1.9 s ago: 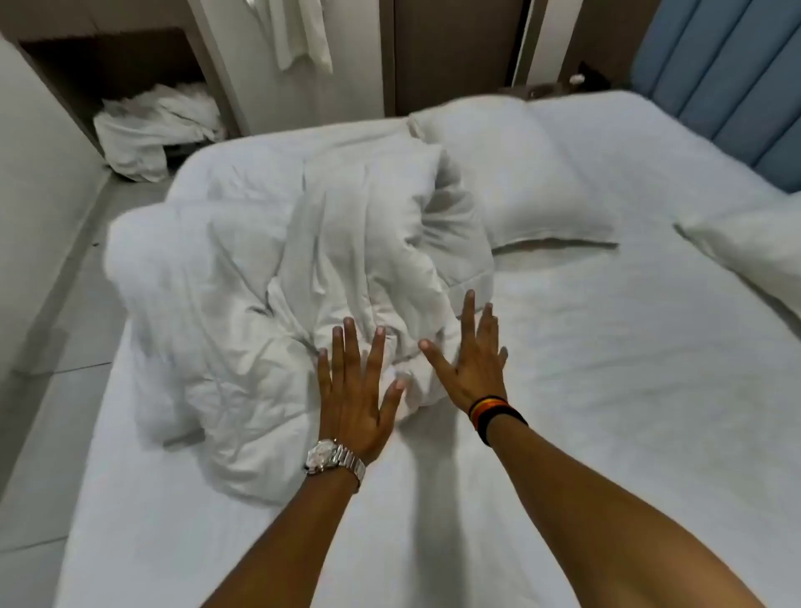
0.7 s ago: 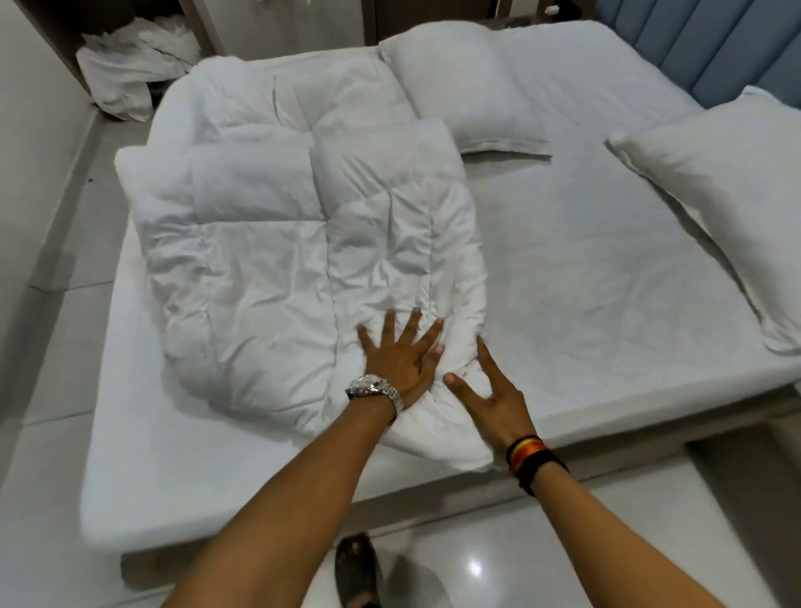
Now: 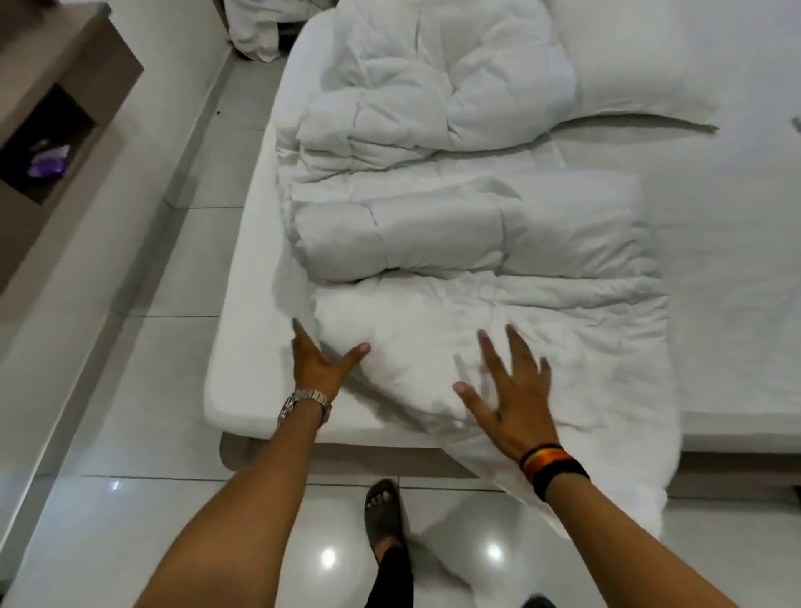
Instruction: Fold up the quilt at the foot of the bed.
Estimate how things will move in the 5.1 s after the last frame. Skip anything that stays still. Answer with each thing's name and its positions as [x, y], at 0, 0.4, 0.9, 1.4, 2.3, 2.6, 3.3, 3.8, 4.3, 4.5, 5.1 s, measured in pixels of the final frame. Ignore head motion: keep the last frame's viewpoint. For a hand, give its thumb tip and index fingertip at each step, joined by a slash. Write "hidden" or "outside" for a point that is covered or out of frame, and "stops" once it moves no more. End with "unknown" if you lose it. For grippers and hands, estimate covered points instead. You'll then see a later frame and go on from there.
white quilt: [463, 244] [434, 243] [410, 301] [404, 253] [333, 184] [378, 164] [324, 129] [373, 92] [367, 61] [358, 56] [367, 29]
left hand: [371, 347]/[298, 319] [384, 305]/[332, 273] [293, 466]/[229, 441] [336, 310]/[294, 303] [237, 165]/[226, 181] [331, 141]/[293, 153] [255, 82]/[253, 92] [372, 10]/[353, 14] outside outside outside
right hand: [461, 384]/[486, 332] [399, 354]/[423, 311] [364, 460]/[389, 411] [347, 354]/[376, 321] [270, 199]/[311, 178] [302, 203]/[344, 191] [268, 146]/[318, 168] [336, 69]/[373, 74] [342, 33]/[380, 40] [332, 35]/[363, 41] outside/[395, 10]

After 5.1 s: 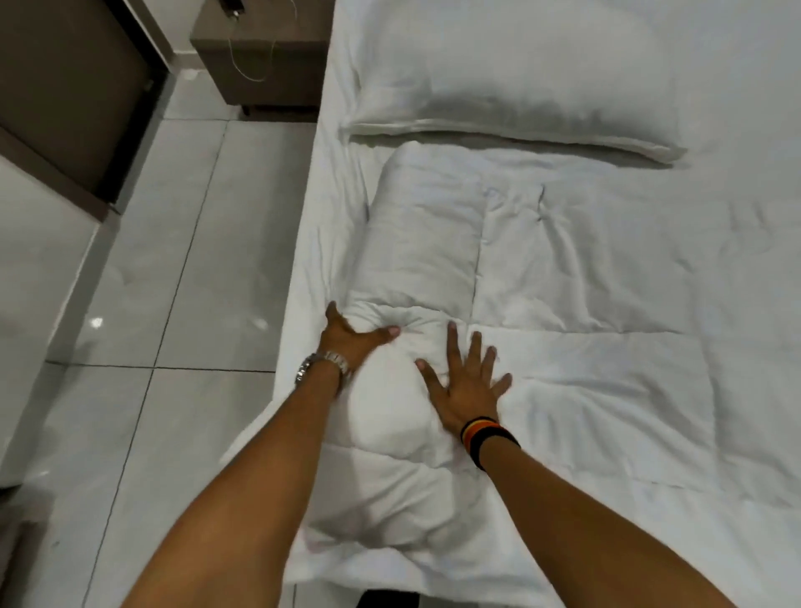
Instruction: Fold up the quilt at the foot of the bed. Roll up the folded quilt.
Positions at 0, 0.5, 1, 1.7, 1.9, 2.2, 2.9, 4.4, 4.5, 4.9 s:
white quilt: [563, 376] [529, 395] [513, 346] [432, 302] [426, 312] [386, 321] [378, 361] hidden hidden [325, 324]
left hand: [400, 327]/[334, 301] [317, 373]/[257, 315] [293, 221]/[269, 171] [289, 158]/[303, 145] [256, 192]/[291, 178] [249, 294]/[293, 261] [250, 421]/[315, 394] unknown
right hand: [422, 361]/[455, 323] [361, 372]/[402, 339] [328, 270]/[381, 255] [285, 233]/[344, 247] [244, 263]/[306, 285] [225, 425]/[263, 478] [215, 491]/[282, 589] unknown

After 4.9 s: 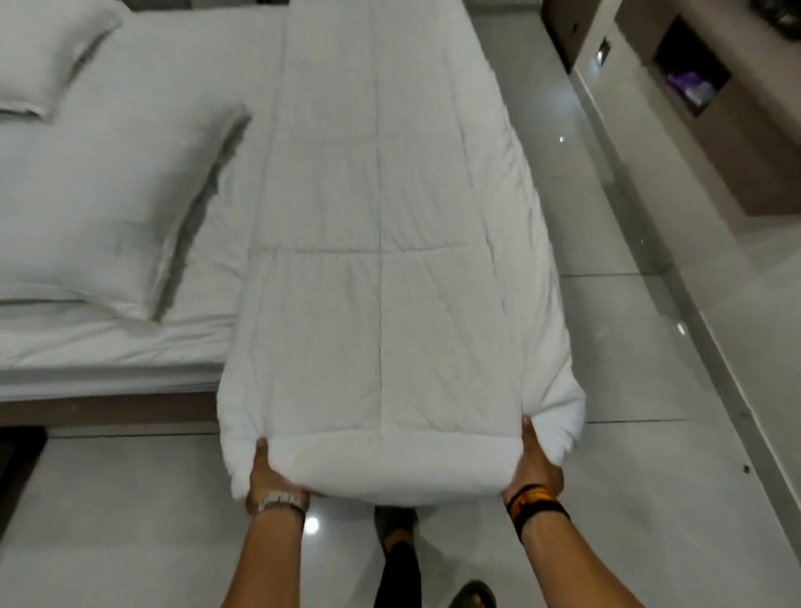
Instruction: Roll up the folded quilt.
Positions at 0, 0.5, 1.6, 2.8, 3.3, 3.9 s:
white quilt: [388, 244] [374, 202] [374, 161] [320, 150] [339, 148] [338, 166]
left hand: [262, 432]/[274, 455] [196, 369]/[157, 425] [279, 242]/[234, 278] [152, 208]/[89, 221] [245, 217]/[199, 252] [267, 232]/[209, 254]
right hand: [518, 415]/[521, 437] [537, 336]/[617, 369] [475, 234]/[536, 261] [451, 176]/[527, 195] [436, 204]/[492, 238] [412, 221]/[476, 246]

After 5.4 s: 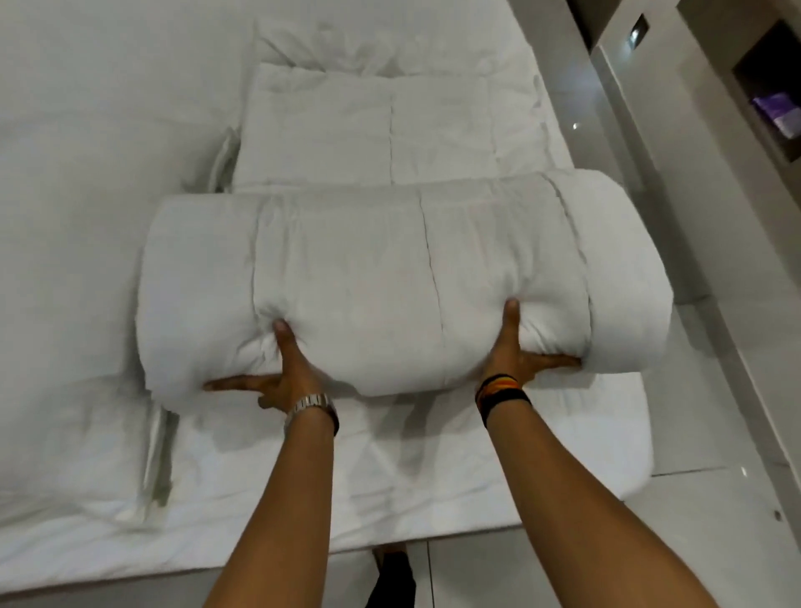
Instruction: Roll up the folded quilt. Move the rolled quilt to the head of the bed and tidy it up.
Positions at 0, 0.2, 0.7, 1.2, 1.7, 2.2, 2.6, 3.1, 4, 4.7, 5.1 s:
white quilt: [400, 270] [403, 260] hidden hidden [334, 230] [363, 101] [380, 82] [456, 123] hidden hidden hidden
left hand: [286, 321]/[221, 388] [301, 312]/[221, 356] [271, 568]/outside outside [336, 350]/[307, 313] [355, 212]/[326, 180] [348, 234]/[318, 210] [410, 258]/[339, 313] [366, 206]/[269, 217] outside unknown
right hand: [513, 297]/[574, 362] [493, 297]/[569, 336] [553, 525]/[649, 553] outside [475, 324]/[511, 283] [429, 221]/[452, 182] [424, 210]/[448, 170] [402, 170]/[387, 128] [480, 78]/[470, 51] outside/[98, 34] unknown

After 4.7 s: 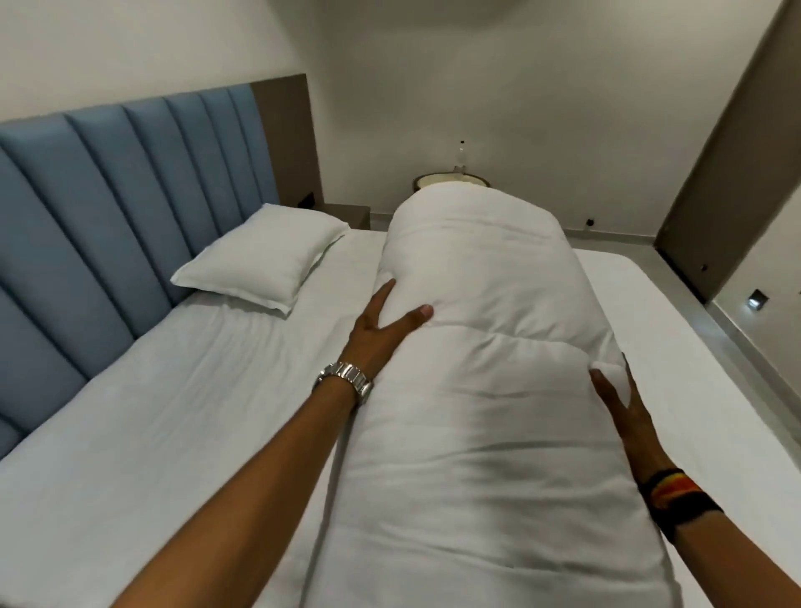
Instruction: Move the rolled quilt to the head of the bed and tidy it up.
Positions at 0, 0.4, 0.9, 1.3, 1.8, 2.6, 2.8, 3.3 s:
white quilt: [488, 401] outside outside outside outside stops
white striped pillow: [343, 446] [343, 446] [343, 446] [343, 446] [337, 425] [194, 324] [96, 344] [90, 380]
left hand: [431, 305]/[396, 278] [141, 268]/[139, 248] [94, 349]/[105, 339] [106, 397]/[111, 382] [245, 412]/[249, 408] [114, 229]/[111, 234] outside [38, 356]/[38, 335]
right hand: [590, 363]/[620, 339] [282, 322]/[356, 301] [127, 353]/[188, 367] [133, 370]/[157, 350] [340, 419]/[390, 422] [253, 298]/[298, 306] [135, 325]/[200, 338] [97, 345]/[152, 325]

